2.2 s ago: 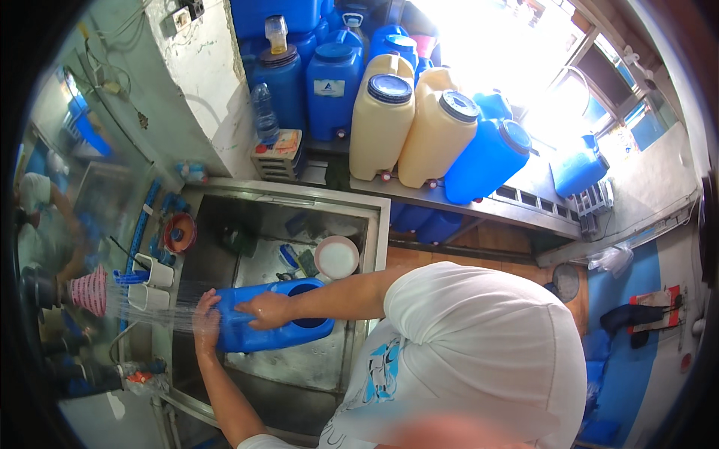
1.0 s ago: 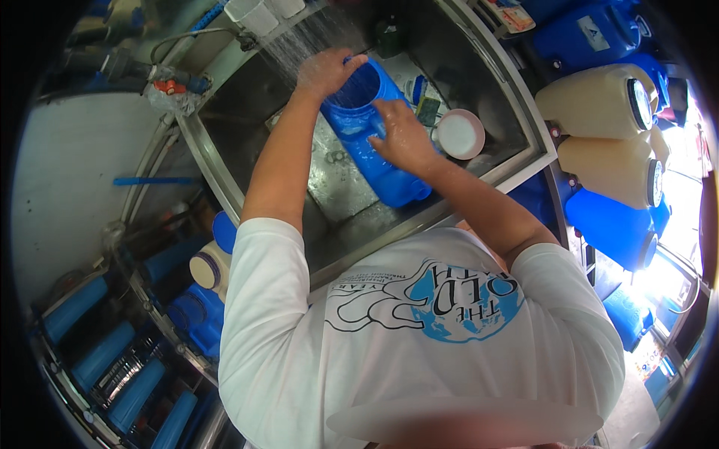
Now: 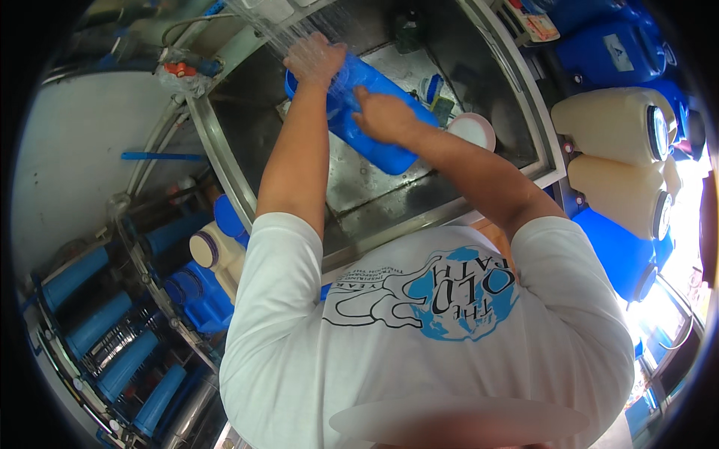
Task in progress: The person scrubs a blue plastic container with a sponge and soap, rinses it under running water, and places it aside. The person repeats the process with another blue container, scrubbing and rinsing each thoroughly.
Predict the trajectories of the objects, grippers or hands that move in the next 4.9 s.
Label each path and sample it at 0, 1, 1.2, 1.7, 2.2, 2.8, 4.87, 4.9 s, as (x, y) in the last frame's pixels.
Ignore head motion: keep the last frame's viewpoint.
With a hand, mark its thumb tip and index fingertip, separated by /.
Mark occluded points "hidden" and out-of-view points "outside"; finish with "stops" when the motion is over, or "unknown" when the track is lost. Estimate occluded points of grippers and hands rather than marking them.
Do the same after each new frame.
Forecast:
blue plastic water container: (362, 114) (373, 107) (370, 120) (368, 124) (365, 115) (385, 97) (312, 67) (306, 66)
left hand: (345, 45)/(328, 39) (340, 57)/(307, 56) (317, 55)/(316, 48) (299, 63)/(301, 53) (397, 129)/(377, 96) (314, 134)/(330, 133) (259, 118)/(286, 108) (245, 115)/(274, 102)
right hand: (357, 117)/(364, 97) (318, 53)/(324, 48) (316, 71)/(310, 46) (311, 67)/(312, 56) (360, 79)/(369, 76) (415, 61)/(421, 28) (347, 51)/(360, 20) (332, 44)/(346, 11)

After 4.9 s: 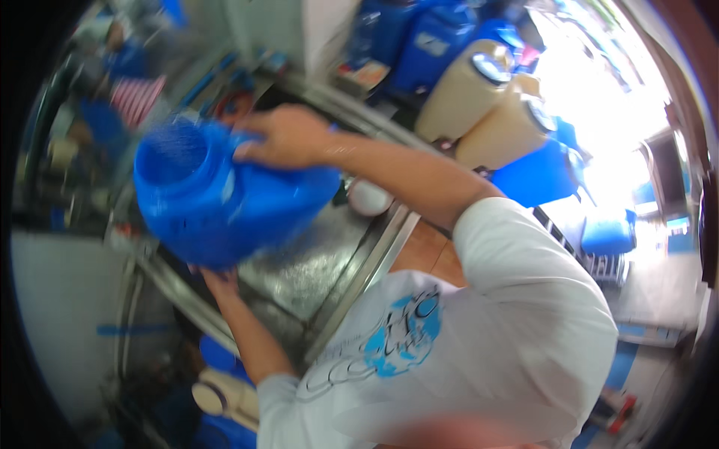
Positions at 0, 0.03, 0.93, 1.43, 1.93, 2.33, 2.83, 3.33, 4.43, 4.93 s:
blue plastic water container: (230, 193) (226, 194) (275, 206) (276, 203) (290, 214) (257, 213) (252, 260) (261, 223) (300, 173) (310, 159)
left hand: (206, 258)/(224, 242) (193, 259)/(212, 241) (140, 231)/(158, 229) (128, 223)/(146, 211) (134, 212)/(137, 217) (145, 251)/(166, 241) (146, 269)/(167, 263) (177, 186)/(173, 196) (175, 158)/(168, 172) (123, 246)/(129, 240)
right hand: (250, 162)/(249, 139) (239, 159)/(238, 135) (274, 194)/(281, 179) (280, 184)/(287, 176) (299, 192)/(306, 181) (317, 148)/(312, 153) (304, 214)/(303, 226) (312, 217)/(312, 230) (337, 204)/(340, 221) (341, 194)/(345, 211)

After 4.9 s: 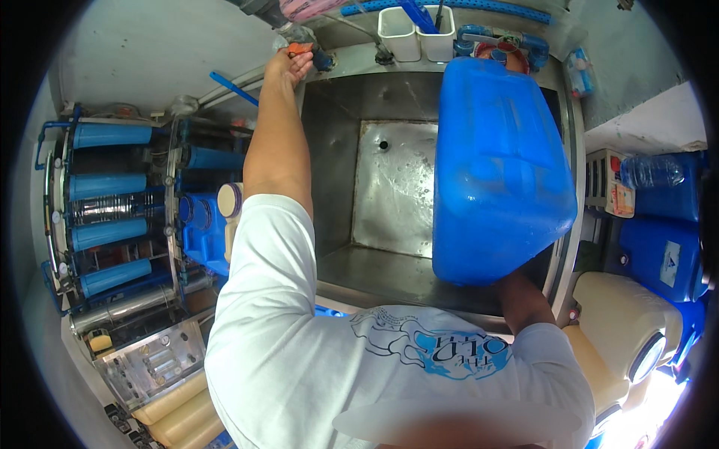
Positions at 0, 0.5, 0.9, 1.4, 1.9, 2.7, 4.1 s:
blue plastic water container: (500, 171) (456, 169) (421, 191) (431, 152) (434, 156) (430, 158) (431, 148)
left hand: (281, 50)/(293, 50) (353, 74)/(354, 91) (349, 129)/(364, 132) (340, 117)/(357, 133) (340, 116)/(357, 127) (341, 117)/(356, 129) (336, 113)/(352, 126)
right hand: (480, 225)/(466, 235) (484, 221)/(468, 230) (497, 206)/(475, 213) (541, 189)/(539, 181) (541, 178)/(531, 172) stops

